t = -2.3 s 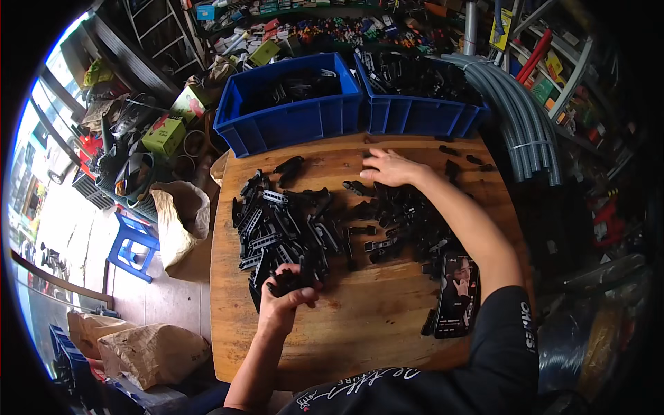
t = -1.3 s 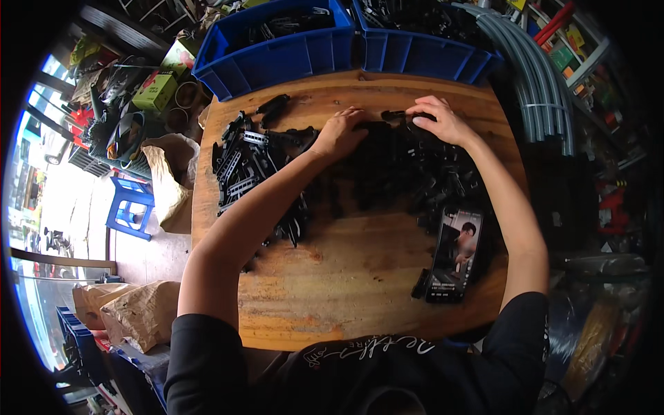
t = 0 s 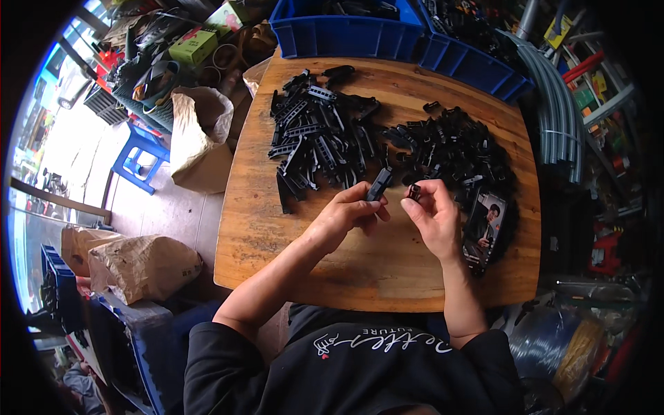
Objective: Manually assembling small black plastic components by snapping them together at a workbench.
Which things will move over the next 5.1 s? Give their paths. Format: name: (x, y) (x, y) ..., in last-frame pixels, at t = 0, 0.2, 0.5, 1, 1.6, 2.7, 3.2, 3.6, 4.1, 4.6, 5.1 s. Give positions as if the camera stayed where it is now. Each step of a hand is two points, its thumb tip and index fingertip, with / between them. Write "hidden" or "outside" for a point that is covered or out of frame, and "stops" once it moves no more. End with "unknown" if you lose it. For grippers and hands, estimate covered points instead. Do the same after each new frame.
long black plastic lever: (380, 185) (384, 191) (377, 185) (391, 195) (390, 196) (375, 182) (343, 190) (337, 181) (363, 204) (368, 217) (356, 206)
small black plastic clip: (414, 193) (415, 201) (402, 194) (394, 204) (397, 202) hidden hidden hidden hidden hidden hidden
long black plastic lever: hidden hidden hidden hidden hidden hidden (371, 181) (362, 175) (385, 191) (389, 203) (389, 204)
small black plastic clip: hidden hidden hidden hidden hidden hidden hidden (388, 179) (384, 208) (396, 210) hidden
left hand: (374, 202)/(382, 202) (377, 206)/(384, 202) (374, 199)/(379, 192) (393, 219)/(385, 197) (393, 216)/(376, 205) (372, 196)/(379, 194) (371, 187)/(370, 170) (365, 195)/(369, 187) (382, 220)/(380, 203) (393, 226)/(383, 213) (388, 222)/(383, 221)
right hand: (404, 202)/(411, 188) (406, 204)/(408, 191) (403, 202)/(401, 188) (398, 210)/(400, 194) (398, 205)/(407, 182) (392, 144)/(397, 142) (380, 179)/(381, 174) (386, 180)/(393, 173) (401, 205)/(401, 196) (394, 214)/(396, 193) (403, 187)/(403, 191)

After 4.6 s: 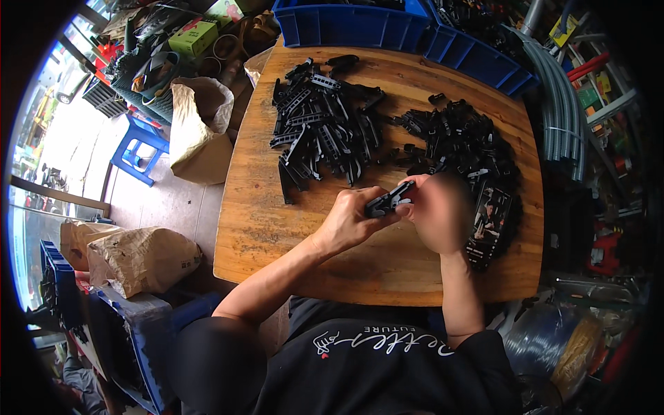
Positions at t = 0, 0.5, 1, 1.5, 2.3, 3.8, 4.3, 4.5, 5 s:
long black plastic lever: (372, 209) (361, 197) (323, 171) (335, 171) (326, 167) (360, 195) (356, 203) (354, 207) (360, 202)
long black plastic lever: (394, 195) (394, 196) (347, 176) (363, 172) hidden hidden hidden hidden hidden
long black plastic lever: hidden hidden (391, 146) (401, 138) (359, 159) (393, 188) (399, 187) (399, 189) (402, 194)
small black plastic clip: hidden hidden hidden hidden (377, 165) (394, 198) (402, 196) (400, 197) hidden
left hand: (397, 218)/(387, 205) (393, 214)/(387, 214) (366, 186)/(366, 167) (368, 187)/(367, 184) (355, 179)/(363, 167) (390, 214)/(381, 205) (386, 212)/(380, 199) (386, 215)/(381, 200) (393, 219)/(383, 213)
right hand: (399, 207)/(401, 185) (410, 179)/(408, 183) (402, 158)/(407, 150) (406, 146)/(411, 138) (378, 170)/(383, 158) (400, 202)/(409, 196) (396, 206)/(399, 178) (393, 205)/(401, 183) (402, 208)/(403, 197)

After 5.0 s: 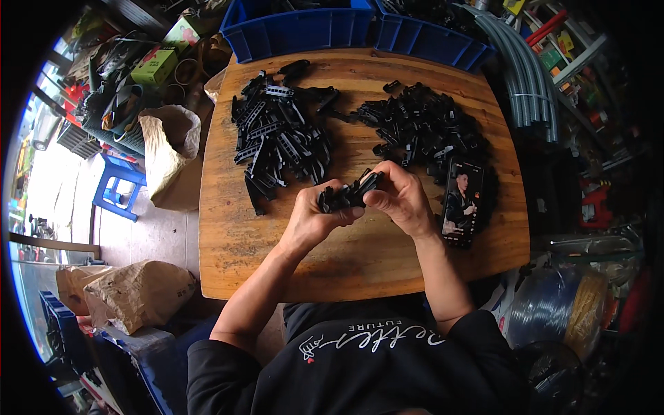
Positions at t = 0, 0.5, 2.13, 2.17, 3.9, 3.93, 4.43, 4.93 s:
long black plastic lever: (327, 200) (278, 119) hidden hidden hidden hidden hidden hidden
long black plastic lever: hidden hidden (325, 92) (317, 93) (349, 175) (351, 176) (360, 182) (365, 185)
left hand: (362, 211)/(351, 207) (272, 96)/(285, 92) (324, 110)/(320, 104) (320, 113)/(318, 108) (341, 188)/(344, 175) (344, 191)/(346, 178) (368, 204)/(348, 191) (368, 207)/(350, 197)
right hand: (366, 198)/(368, 188) (373, 194)/(363, 181) (366, 189)/(366, 179) (365, 187)/(366, 176) (363, 190)/(364, 176) (364, 190)/(365, 176) (367, 197)/(370, 182) (368, 195)/(370, 173)

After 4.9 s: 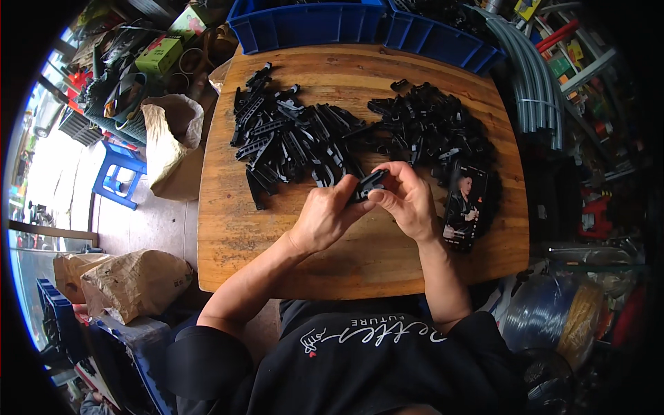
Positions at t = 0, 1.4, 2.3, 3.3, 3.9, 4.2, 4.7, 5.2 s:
long black plastic lever: (368, 185) (301, 165) (346, 200) (352, 209) (342, 214) (307, 164) (327, 176) (342, 196)
long black plastic lever: hidden (333, 154) (373, 179) (379, 196) (365, 199) (327, 164) hidden hidden
small black plastic clip: hidden (365, 165) (373, 191) hidden hidden hidden hidden hidden
long black plastic lever: hidden hidden hidden hidden hidden (340, 151) (363, 161) (372, 171)
small black plastic clip: hidden hidden hidden hidden hidden (376, 147) (373, 181) (376, 182)
left hand: (370, 207)/(353, 196) (329, 169)/(335, 159) (360, 202)/(356, 184) (373, 216)/(369, 202) (338, 202)/(355, 179) (341, 175)/(338, 170) (349, 186)/(349, 176) (365, 206)/(359, 185)
right hand: (371, 195)/(374, 173) (363, 175)/(363, 163) (377, 193)/(381, 182) (383, 199)/(389, 186) (383, 188)/(376, 188) (383, 148)/(382, 136) (375, 186)/(376, 173) (375, 189)/(378, 175)

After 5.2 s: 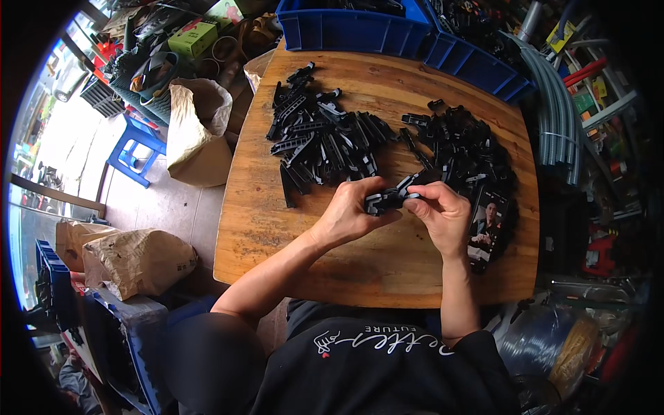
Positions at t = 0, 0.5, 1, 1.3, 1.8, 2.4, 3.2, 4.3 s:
long black plastic lever: (373, 204) (368, 204) (366, 208) (365, 199) (336, 141) hidden hidden hidden
long black plastic lever: (406, 185) (402, 186) (405, 195) (404, 193) (357, 123) hidden hidden hidden
long black plastic lever: hidden hidden hidden hidden hidden hidden (379, 172) (408, 191)
small black plastic clip: hidden hidden hidden hidden hidden (427, 170) (400, 191) (413, 198)
left hand: (395, 217)/(391, 196) (392, 218)/(388, 197) (392, 221)/(385, 202) (391, 218)/(382, 206) (340, 113)/(356, 117) (382, 134)/(391, 122) (378, 170)/(378, 165) (411, 213)/(388, 200)
right hand: (407, 202)/(411, 189) (401, 210)/(410, 181) (402, 203)/(406, 196) (400, 200)/(406, 200) (422, 172)/(427, 165) (427, 172)/(429, 162) (416, 192)/(410, 186) (413, 195)/(420, 169)

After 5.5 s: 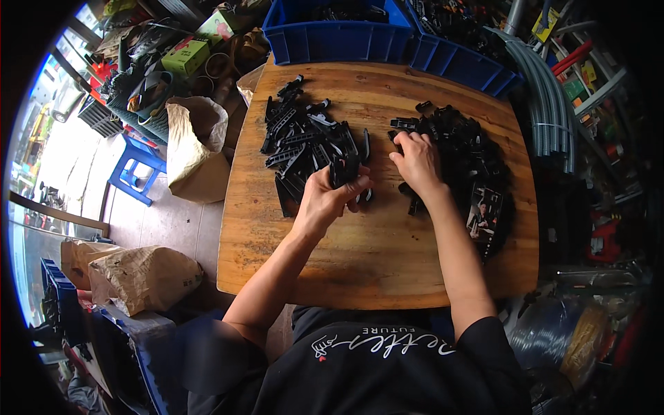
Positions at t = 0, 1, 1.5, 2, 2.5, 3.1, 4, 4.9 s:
long black plastic lever: (337, 172) (374, 220) (336, 185) (348, 220) (327, 185) (366, 212) (358, 216) (342, 109)
long black plastic lever: (352, 168) (394, 200) (360, 175) (352, 177) (344, 179) (376, 201) (377, 210) (360, 106)
small black plastic clip: (395, 137) (398, 209) hidden hidden hidden hidden hidden hidden
long black plastic lever: hidden hidden hidden hidden (359, 172) (397, 189) (402, 204) (387, 104)
small black plastic clip: hidden hidden hidden hidden (407, 179) (401, 202) hidden hidden
left hand: (365, 179)/(362, 174) (396, 224)/(382, 214) (370, 197)/(368, 191) (362, 189)/(378, 202) (355, 194)/(359, 189) (389, 218)/(381, 196) (390, 230)/(380, 213) (383, 114)/(376, 105)
right hand: (396, 149)/(401, 141) (393, 216)/(396, 188) (382, 170)/(379, 164) (399, 197)/(391, 185) (406, 188)/(409, 174) (400, 207)/(404, 194) (405, 214)/(404, 198) (415, 201)/(422, 177)

